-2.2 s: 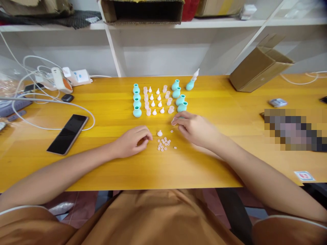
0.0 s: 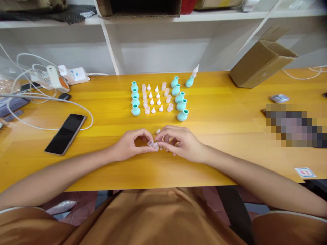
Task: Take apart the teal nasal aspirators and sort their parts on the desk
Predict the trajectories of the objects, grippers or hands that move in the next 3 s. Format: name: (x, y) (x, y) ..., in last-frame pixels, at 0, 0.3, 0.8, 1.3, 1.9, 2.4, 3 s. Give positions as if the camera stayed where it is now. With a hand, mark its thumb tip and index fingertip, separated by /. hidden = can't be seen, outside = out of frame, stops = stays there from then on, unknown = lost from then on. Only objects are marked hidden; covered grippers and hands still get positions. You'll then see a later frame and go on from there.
clear plastic aspirator chamber: (153, 145) (153, 145) (154, 146) (153, 144) (148, 136) (150, 134) (149, 133)
left hand: (155, 150)/(151, 144) (156, 151)/(152, 144) (156, 151)/(152, 145) (155, 148)/(151, 143) (152, 139)/(148, 135) (152, 140)/(149, 135) (153, 138)/(151, 134)
right hand: (159, 144)/(156, 144) (159, 145)/(159, 146) (160, 145)/(159, 145) (163, 141)/(159, 142) (166, 135)/(158, 136) (168, 129)/(159, 128) (164, 137)/(154, 132)

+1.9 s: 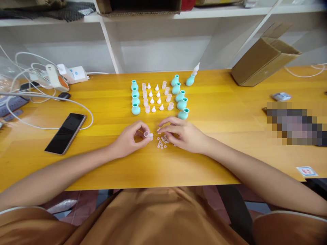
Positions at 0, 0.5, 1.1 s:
right hand: (167, 134)/(158, 135) (169, 128)/(160, 128) (165, 136)/(155, 131)

